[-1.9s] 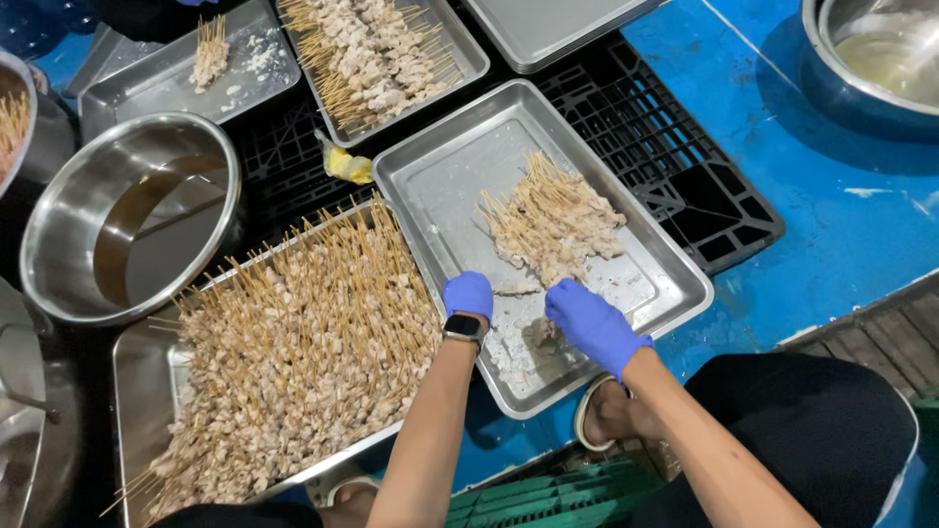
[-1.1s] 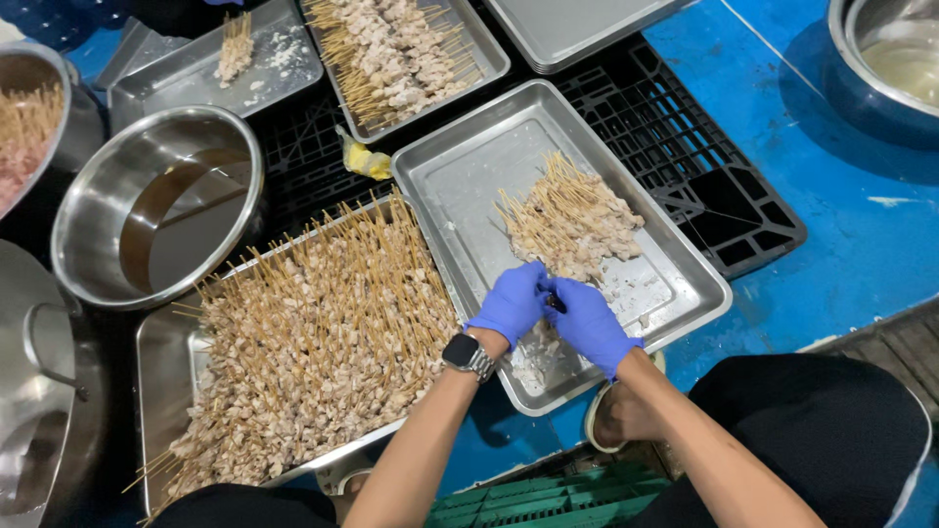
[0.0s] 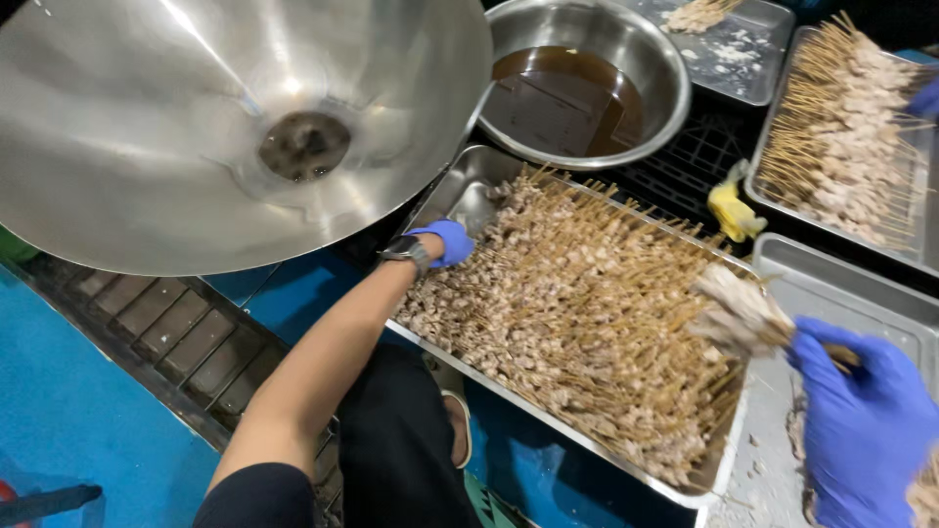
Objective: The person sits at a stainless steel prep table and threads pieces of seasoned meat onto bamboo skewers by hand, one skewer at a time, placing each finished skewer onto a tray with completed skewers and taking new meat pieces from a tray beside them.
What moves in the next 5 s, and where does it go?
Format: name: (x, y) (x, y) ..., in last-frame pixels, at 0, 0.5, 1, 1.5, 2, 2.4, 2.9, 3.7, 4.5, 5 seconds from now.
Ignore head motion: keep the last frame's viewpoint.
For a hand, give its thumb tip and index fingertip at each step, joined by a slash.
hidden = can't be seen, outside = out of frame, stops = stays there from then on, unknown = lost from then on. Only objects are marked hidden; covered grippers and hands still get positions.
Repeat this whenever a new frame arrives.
bunch of meat skewers: (751, 317) (485, 191) (482, 211) (486, 216) (468, 229) (455, 241) (445, 244) (441, 249) (426, 265) hidden
left hand: (484, 243)/(471, 242) (464, 230)/(459, 228) (466, 229)/(461, 224) (476, 231)/(469, 227) (476, 251)/(475, 244) (452, 259)/(446, 257) (431, 229)/(426, 205) (418, 242)/(418, 239) (399, 280)/(387, 244) (473, 229)/(480, 208)
right hand: (805, 351)/(810, 345) (499, 167)/(505, 163) (484, 176)/(489, 172) (485, 176)/(492, 173) (450, 185)/(455, 181) (434, 207)/(435, 192) (438, 232)/(435, 222) (458, 235)/(440, 217) (438, 247)/(427, 234) (467, 246)/(467, 235)

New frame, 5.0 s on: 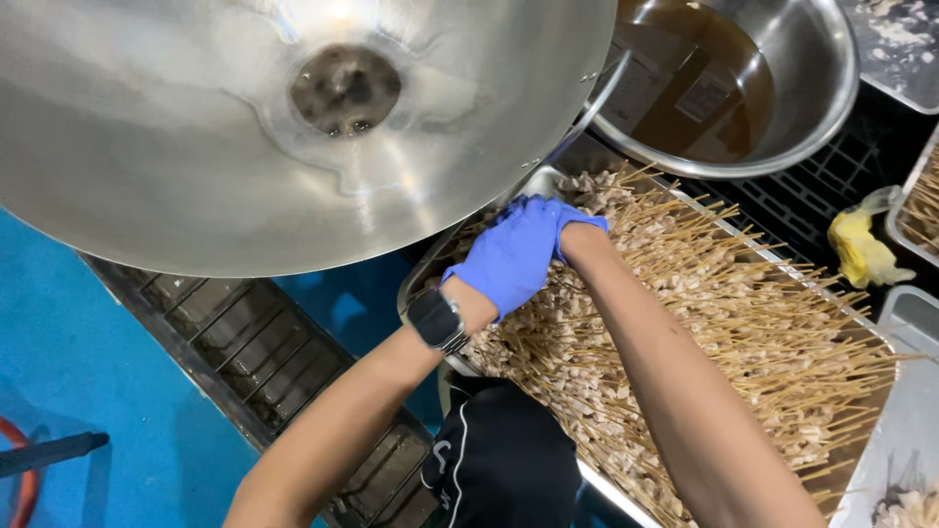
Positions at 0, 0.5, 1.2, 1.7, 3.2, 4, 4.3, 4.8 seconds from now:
left hand: (546, 238)/(558, 212) (507, 223)/(504, 224) (810, 520)/(863, 484) outside outside outside outside outside
right hand: (524, 242)/(524, 227) (540, 253)/(523, 246) outside outside outside outside outside outside

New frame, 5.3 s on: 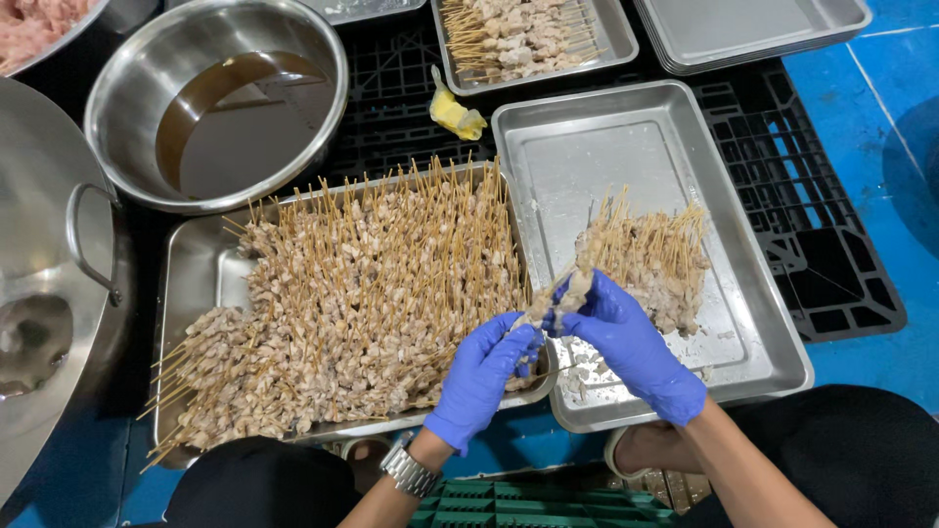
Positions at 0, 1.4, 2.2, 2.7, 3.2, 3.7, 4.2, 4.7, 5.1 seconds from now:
small bunch of meat skewers: (556, 301) (551, 315) (534, 321) (546, 322) stops
left hand: (523, 334)/(533, 320) (536, 351)/(533, 333) (512, 334)/(514, 313) (525, 343)/(520, 312) (530, 343)/(528, 321) stops
right hand: (564, 320)/(559, 294) (545, 327)/(543, 313) (530, 344)/(531, 318) (540, 346)/(539, 316) (542, 346)/(546, 317) (537, 344)/(546, 323) (538, 343)/(547, 309) (541, 331)/(549, 313) (542, 332)/(546, 311)

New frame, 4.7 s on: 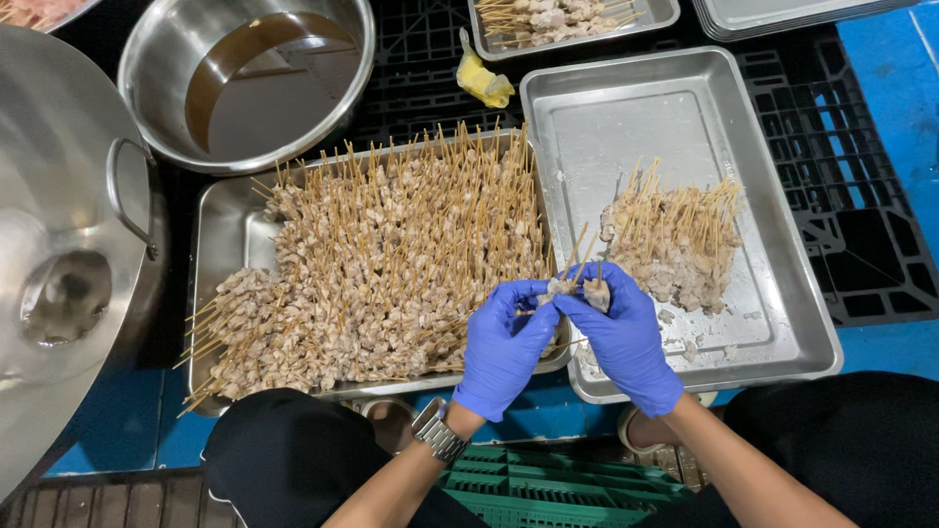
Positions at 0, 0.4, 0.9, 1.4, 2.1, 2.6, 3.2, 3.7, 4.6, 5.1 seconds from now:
small bunch of meat skewers: (577, 290) (575, 289) (579, 300) (571, 298) (570, 316) (566, 318) (580, 298) (564, 295) (566, 292) (590, 287)
left hand: (553, 308)/(551, 290) (552, 308)/(549, 290) (559, 312)/(561, 287) (546, 313)/(546, 280) (559, 317)/(555, 304) (543, 302)/(550, 300) (567, 325)/(567, 302) (559, 327)/(543, 293) (550, 308)/(533, 283) (577, 334)/(565, 275)
right hand: (563, 301)/(572, 282) (565, 302)/(570, 280) (568, 311)/(572, 290) (562, 308)/(568, 286) (569, 291)/(567, 288) (573, 292)/(568, 286) (602, 270)/(607, 257) (563, 305)/(562, 287) (574, 296)/(573, 283) (582, 278)/(575, 270)

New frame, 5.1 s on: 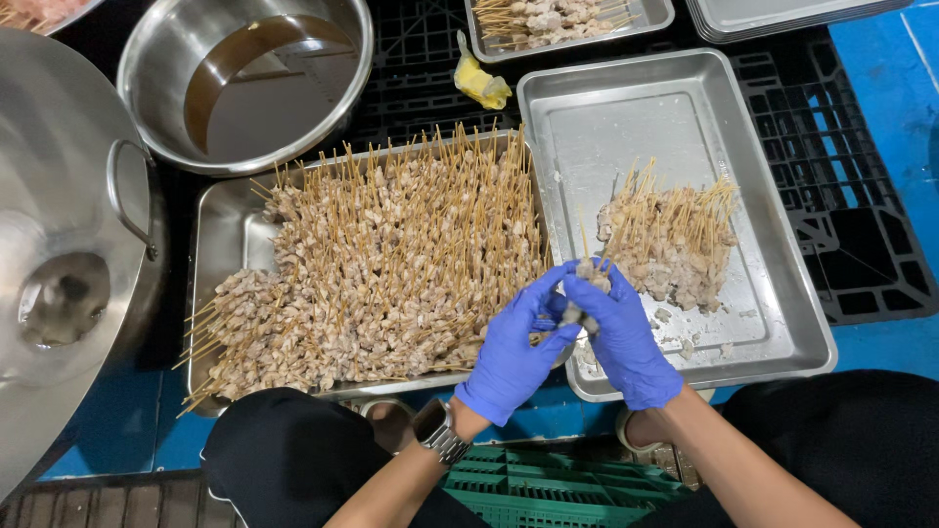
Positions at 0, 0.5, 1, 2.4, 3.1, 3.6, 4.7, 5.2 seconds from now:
small bunch of meat skewers: (587, 286) (575, 299) (565, 306) (619, 331) (239, 242) (259, 263) hidden hidden
left hand: (574, 332)/(562, 274) (529, 301)/(521, 259) (550, 299)/(556, 280) (650, 311)/(648, 299) (231, 180)/(224, 171) (259, 225)/(254, 226) (285, 244)/(282, 249) (277, 236)/(265, 247)
right hand: (579, 276)/(572, 269) (552, 300)/(553, 284) (545, 321)/(548, 295) (618, 324)/(624, 310) (671, 272)/(694, 228) (649, 265)/(656, 221) (627, 272)/(631, 235) (698, 241)/(705, 241)

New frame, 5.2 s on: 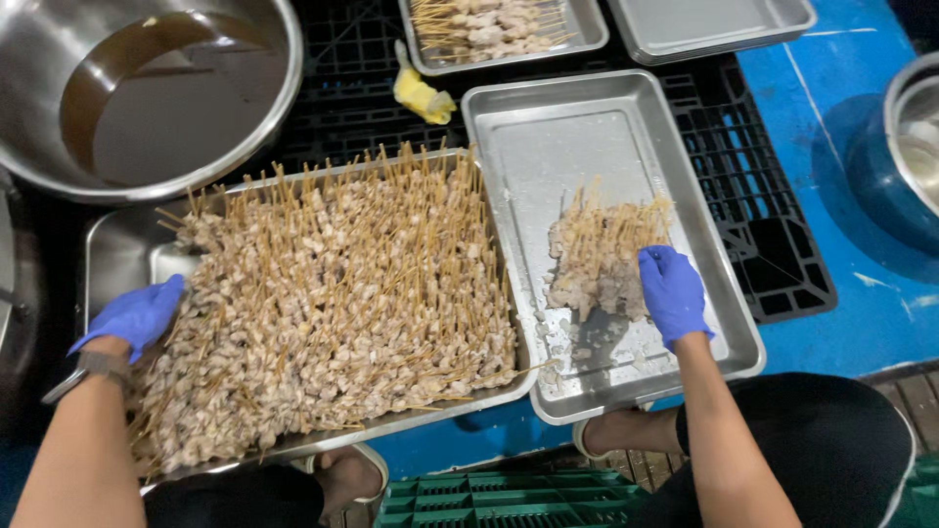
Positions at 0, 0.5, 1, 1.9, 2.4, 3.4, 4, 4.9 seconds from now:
small bunch of meat skewers: hidden hidden hidden (604, 283) (627, 302) (535, 318) (542, 324) (531, 327)
left hand: (193, 269)/(178, 281) (183, 253)/(166, 234) (399, 306)/(391, 276) (403, 310)/(398, 284) (486, 325)/(487, 293) (507, 307)/(507, 293) (554, 350)/(543, 324) (548, 351)/(516, 337)
right hand: (643, 256)/(648, 255) (602, 258)/(610, 237) (575, 244)/(594, 235) (595, 259)/(595, 260) (643, 255)/(627, 266) (550, 286)/(530, 282) (554, 291)/(536, 272) (552, 308)/(548, 280)

